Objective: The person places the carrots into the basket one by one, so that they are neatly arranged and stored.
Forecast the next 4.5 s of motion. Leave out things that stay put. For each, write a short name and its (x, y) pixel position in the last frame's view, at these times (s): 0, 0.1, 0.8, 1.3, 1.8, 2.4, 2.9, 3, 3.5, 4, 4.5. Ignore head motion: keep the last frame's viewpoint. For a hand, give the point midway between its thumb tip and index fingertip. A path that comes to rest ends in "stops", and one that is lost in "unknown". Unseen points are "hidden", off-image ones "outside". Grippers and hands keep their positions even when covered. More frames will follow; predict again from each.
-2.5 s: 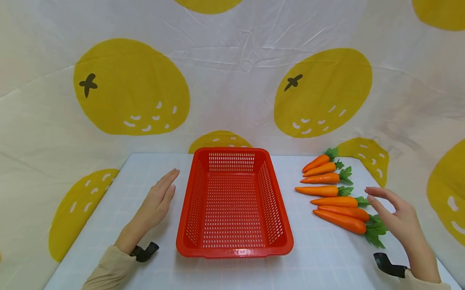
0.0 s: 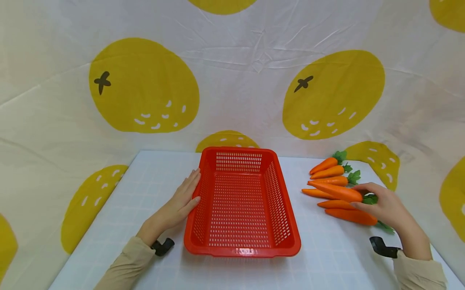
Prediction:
orange toy carrot with green leaves: (341, 192) (338, 188) (305, 160) (274, 146) (245, 154) (233, 168) (236, 173) stops
right hand: (354, 199) (351, 194) (318, 164) (285, 149) (255, 155) (242, 169) (244, 174) (245, 174) (245, 172) (250, 155) (288, 156)

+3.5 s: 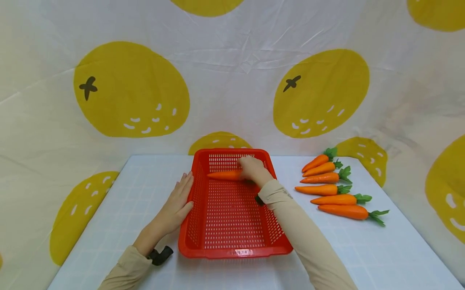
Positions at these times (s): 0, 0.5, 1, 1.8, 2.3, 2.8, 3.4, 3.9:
orange toy carrot with green leaves: (347, 211) (347, 211) (347, 211) (347, 211) (347, 211) (345, 212) (347, 202) (336, 178)
right hand: (238, 172) (242, 156) (279, 155) (353, 183) (363, 211) (358, 215) (360, 203) (347, 180)

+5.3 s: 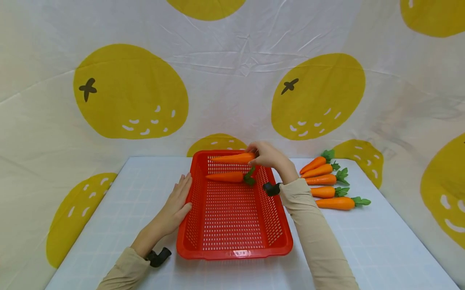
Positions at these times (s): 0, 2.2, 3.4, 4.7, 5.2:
orange toy carrot with green leaves: (238, 159) (227, 185) stops
right hand: (247, 159) (242, 162) (346, 171) unknown

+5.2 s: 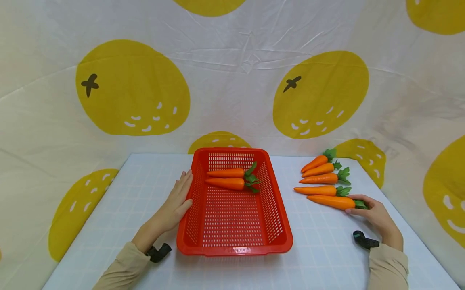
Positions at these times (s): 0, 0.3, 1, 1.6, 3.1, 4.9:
orange toy carrot with green leaves: (336, 201) (338, 199) (334, 187) (318, 171) (231, 180) hidden
right hand: (350, 205) (351, 203) (348, 190) (334, 175) (240, 178) unknown

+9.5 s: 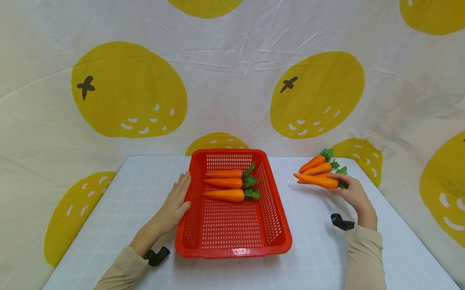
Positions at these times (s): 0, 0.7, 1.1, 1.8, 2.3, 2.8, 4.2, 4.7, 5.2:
orange toy carrot with green leaves: hidden hidden (312, 164) (276, 156) (254, 161) (231, 182) (226, 205) stops

